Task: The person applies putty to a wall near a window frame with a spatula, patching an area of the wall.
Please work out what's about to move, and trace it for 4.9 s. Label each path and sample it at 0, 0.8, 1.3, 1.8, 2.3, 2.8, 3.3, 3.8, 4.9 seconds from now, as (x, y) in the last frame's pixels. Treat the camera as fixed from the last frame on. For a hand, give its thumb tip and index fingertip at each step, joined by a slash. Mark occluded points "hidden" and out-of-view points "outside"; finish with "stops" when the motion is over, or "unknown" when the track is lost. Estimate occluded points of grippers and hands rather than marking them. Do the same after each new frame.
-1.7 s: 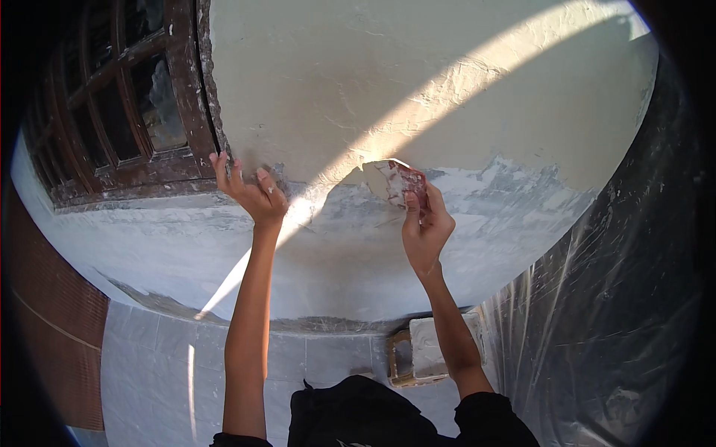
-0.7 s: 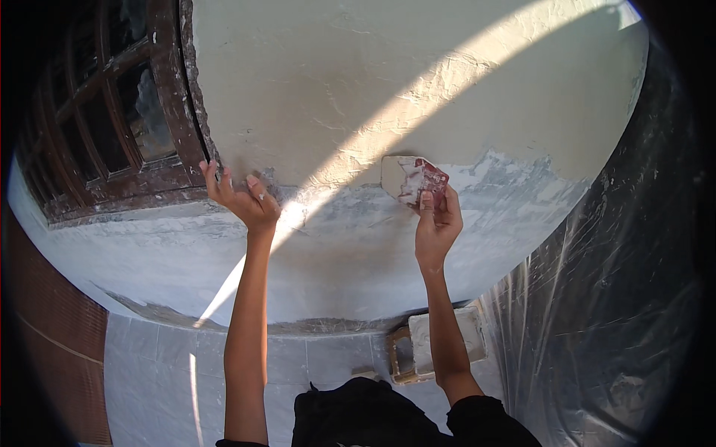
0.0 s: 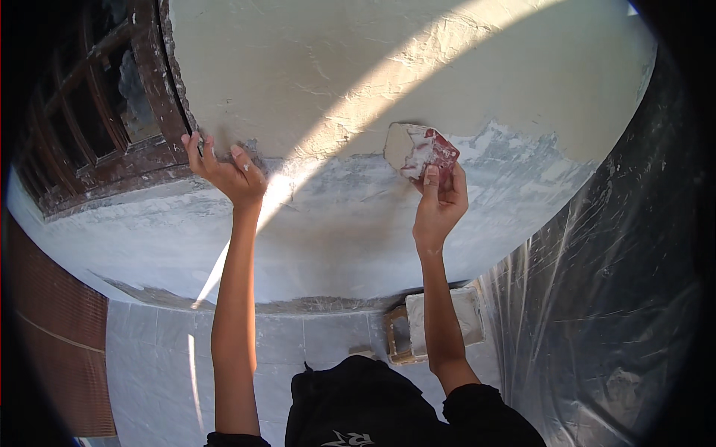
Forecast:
red putty spatula: (421, 153) (427, 155) (416, 158) (379, 150) (393, 148) (422, 155) (437, 162) (414, 149) (427, 143)
right hand: (430, 167)/(436, 153) (436, 169)/(441, 155) (431, 172)/(438, 156) (393, 168)/(401, 151) (409, 171)/(416, 157) (430, 172)/(437, 160) (445, 178)/(452, 165) (439, 162)/(443, 145) (447, 156)/(453, 142)

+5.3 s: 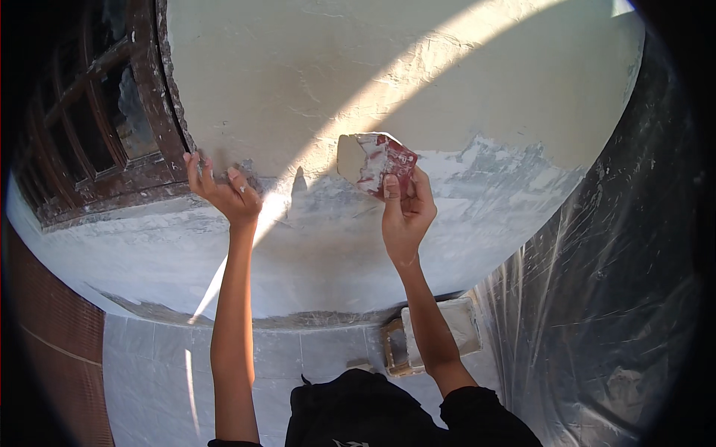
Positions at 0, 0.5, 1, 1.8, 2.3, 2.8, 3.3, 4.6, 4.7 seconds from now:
red putty spatula: (376, 163) (386, 156) (390, 165) (403, 169) (413, 167) (428, 158) (455, 163) (438, 171) (426, 172)
right hand: (396, 177)/(402, 160) (405, 174)/(414, 156) (407, 180)/(414, 165) (417, 187)/(429, 171) (428, 180)/(433, 165) (445, 168)/(449, 155) (461, 175)/(465, 162) (447, 187)/(454, 173) (434, 188)/(442, 173)

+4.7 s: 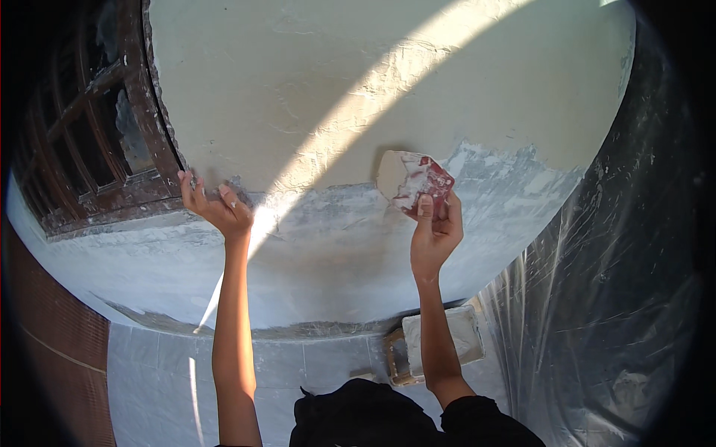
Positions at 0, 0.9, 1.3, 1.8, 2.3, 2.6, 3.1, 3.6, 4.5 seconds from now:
red putty spatula: (414, 181) (427, 172) (420, 171) (431, 162) (448, 157) (425, 172) (356, 172) (361, 175) (420, 158)
right hand: (423, 197)/(431, 181) (444, 178)/(448, 165) (439, 177)/(444, 165) (446, 171)/(452, 159) (453, 167)/(460, 153) (437, 182)/(443, 168) (372, 187)/(379, 172) (377, 188)/(386, 174) (437, 165)/(442, 152)

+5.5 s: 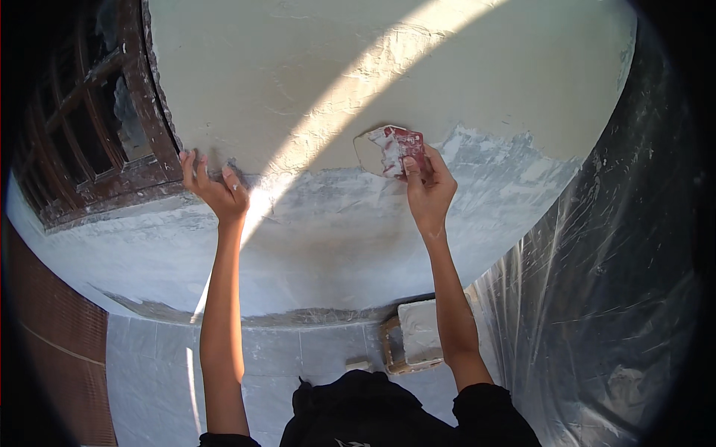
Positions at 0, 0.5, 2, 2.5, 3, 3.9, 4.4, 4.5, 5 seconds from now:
red putty spatula: (389, 152) (399, 148) (476, 335) (441, 339) (436, 340) (433, 359) (435, 350) (438, 347) (451, 327)
left hand: (225, 170)/(202, 154) (284, 181)/(264, 153) (425, 362)/(412, 351) (416, 364)/(399, 354) (418, 367)/(397, 350) (417, 366)/(397, 350) (416, 368)/(396, 352) (416, 368)/(396, 352) (390, 351)/(369, 338)
right hand: (416, 158)/(423, 145) (415, 158)/(420, 145) (482, 336)/(482, 330) (445, 339)/(444, 334) (441, 339)/(439, 335) (443, 354)/(436, 353) (439, 347)/(433, 343) (440, 344)/(435, 341) (462, 321)/(453, 311)

